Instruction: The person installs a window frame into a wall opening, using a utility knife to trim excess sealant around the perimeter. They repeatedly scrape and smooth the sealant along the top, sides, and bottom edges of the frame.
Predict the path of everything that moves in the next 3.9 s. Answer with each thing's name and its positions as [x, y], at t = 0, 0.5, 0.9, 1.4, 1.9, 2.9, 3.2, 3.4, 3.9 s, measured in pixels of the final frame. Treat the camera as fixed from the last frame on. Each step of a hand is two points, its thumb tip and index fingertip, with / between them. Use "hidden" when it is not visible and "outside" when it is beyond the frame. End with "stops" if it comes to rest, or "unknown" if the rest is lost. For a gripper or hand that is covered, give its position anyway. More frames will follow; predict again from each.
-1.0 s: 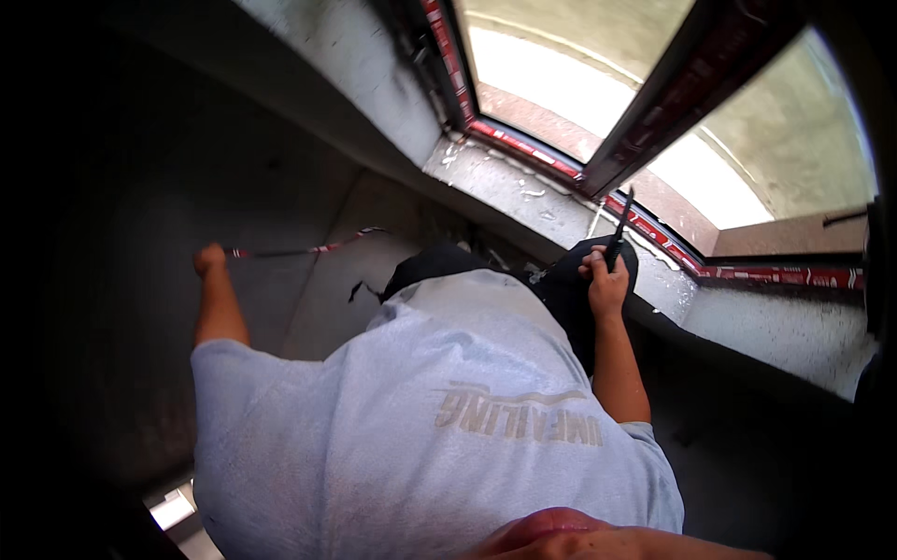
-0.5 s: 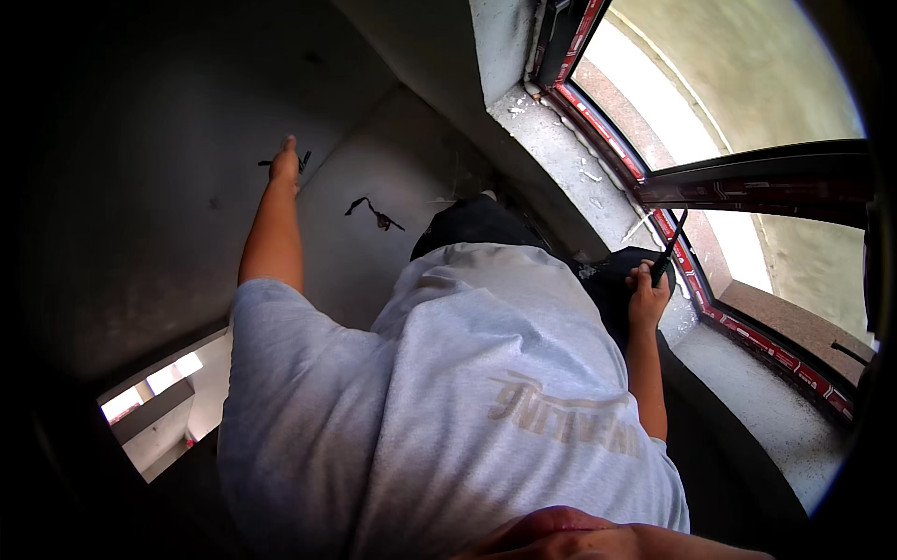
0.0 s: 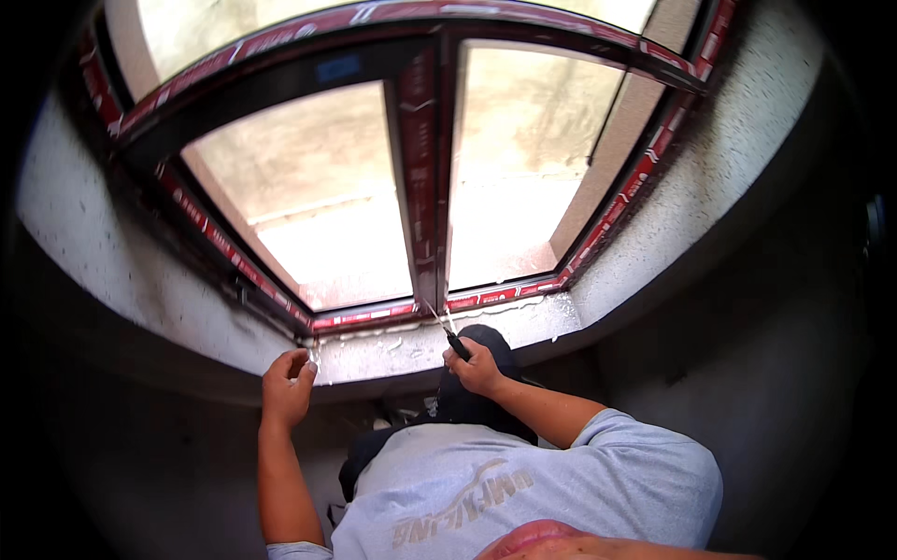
black utility knife: [455, 342] [638, 112] [625, 269] [588, 351] [507, 318] [497, 315] [512, 252] [534, 148] [514, 39]
long thin dark tape strip: [612, 106] [651, 61] [674, 101] [409, 332] hidden hidden hidden hidden hidden
left hand: [312, 363]/[306, 354] [564, 134]/[556, 129] [649, 164]/[650, 188] [250, 320]/[251, 333] [243, 352]/[237, 351] [439, 61]/[450, 52] [445, 75]/[452, 62] [436, 78]/[439, 70] [448, 78]/[449, 60]
right hand: [448, 351]/[451, 355] [616, 113]/[609, 115] [597, 271]/[583, 283] [575, 350]/[569, 357] [492, 334]/[489, 341] [484, 330]/[483, 338] [492, 264]/[486, 270] [508, 154]/[506, 156] [490, 49]/[488, 53]

